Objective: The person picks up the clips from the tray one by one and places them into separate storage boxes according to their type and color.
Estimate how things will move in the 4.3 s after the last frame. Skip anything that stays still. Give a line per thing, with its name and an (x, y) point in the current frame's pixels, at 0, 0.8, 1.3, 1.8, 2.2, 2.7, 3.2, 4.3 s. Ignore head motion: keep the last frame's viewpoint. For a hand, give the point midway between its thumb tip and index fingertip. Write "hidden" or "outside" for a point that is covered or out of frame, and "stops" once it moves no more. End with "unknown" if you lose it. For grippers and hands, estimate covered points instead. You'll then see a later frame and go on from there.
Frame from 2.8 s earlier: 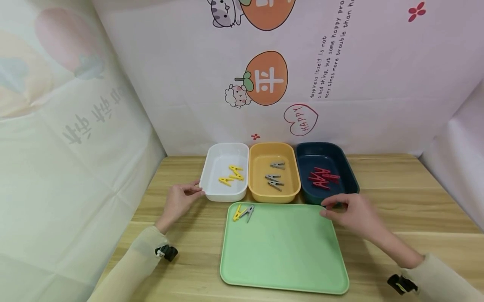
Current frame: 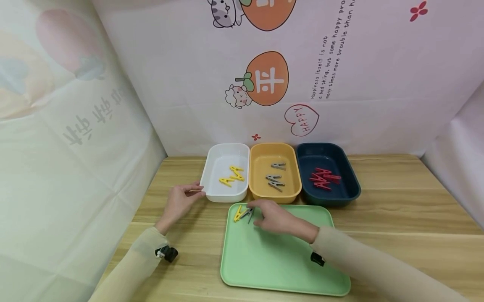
gray clothespin: (248, 214) (254, 220) (263, 223) (284, 227) (287, 226) (297, 229) (299, 228) (300, 199)
right hand: (255, 215) (262, 221) (273, 224) (295, 227) (295, 230) (305, 231) (307, 233) (310, 203)

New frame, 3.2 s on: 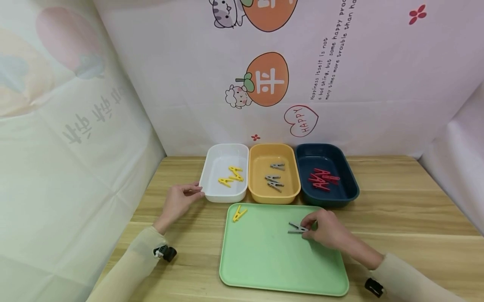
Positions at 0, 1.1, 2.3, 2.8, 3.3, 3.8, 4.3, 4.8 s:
gray clothespin: (299, 228) (299, 199) (287, 164) (282, 161) (280, 162) (276, 164) (274, 170) (274, 170)
right hand: (306, 233) (309, 203) (297, 165) (290, 162) (286, 163) (283, 165) (282, 166) (291, 180)

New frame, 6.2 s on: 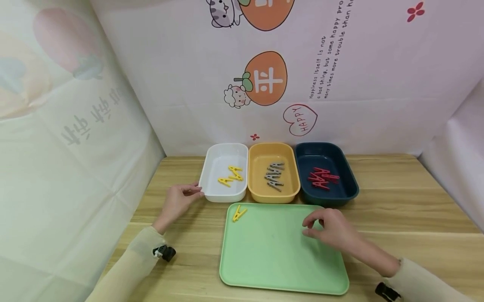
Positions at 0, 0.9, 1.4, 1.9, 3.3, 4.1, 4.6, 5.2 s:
yellow clothespin: (238, 215) (238, 215) (238, 215) (238, 215) (252, 220) (272, 227) (282, 229) (288, 231)
right hand: (307, 230) (282, 226) (261, 223) (247, 217) (260, 222) (283, 229) (293, 232) (297, 235)

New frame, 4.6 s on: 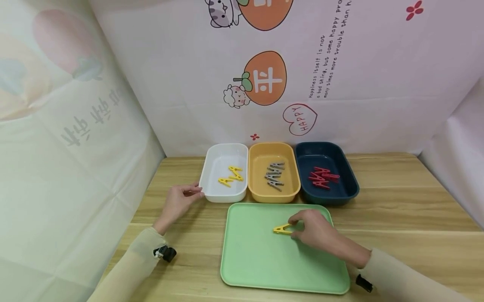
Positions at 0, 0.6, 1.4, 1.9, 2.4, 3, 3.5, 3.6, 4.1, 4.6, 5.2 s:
yellow clothespin: (283, 229) (288, 231) (291, 229) (288, 213) (283, 194) (270, 177) (258, 170) (256, 168) (240, 166) (234, 167) (232, 170)
right hand: (294, 232) (298, 234) (300, 229) (299, 214) (295, 196) (281, 179) (267, 171) (265, 170) (250, 167) (242, 168) (239, 171)

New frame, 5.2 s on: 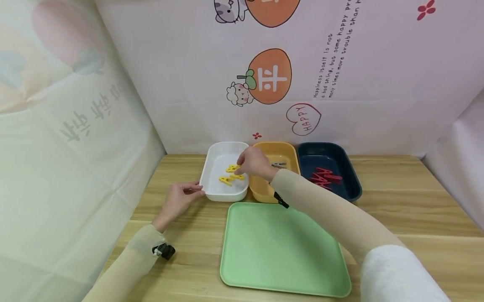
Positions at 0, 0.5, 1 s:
yellow clothespin: (234, 169) (232, 180) (232, 180)
right hand: (241, 170) (239, 172) (250, 181)

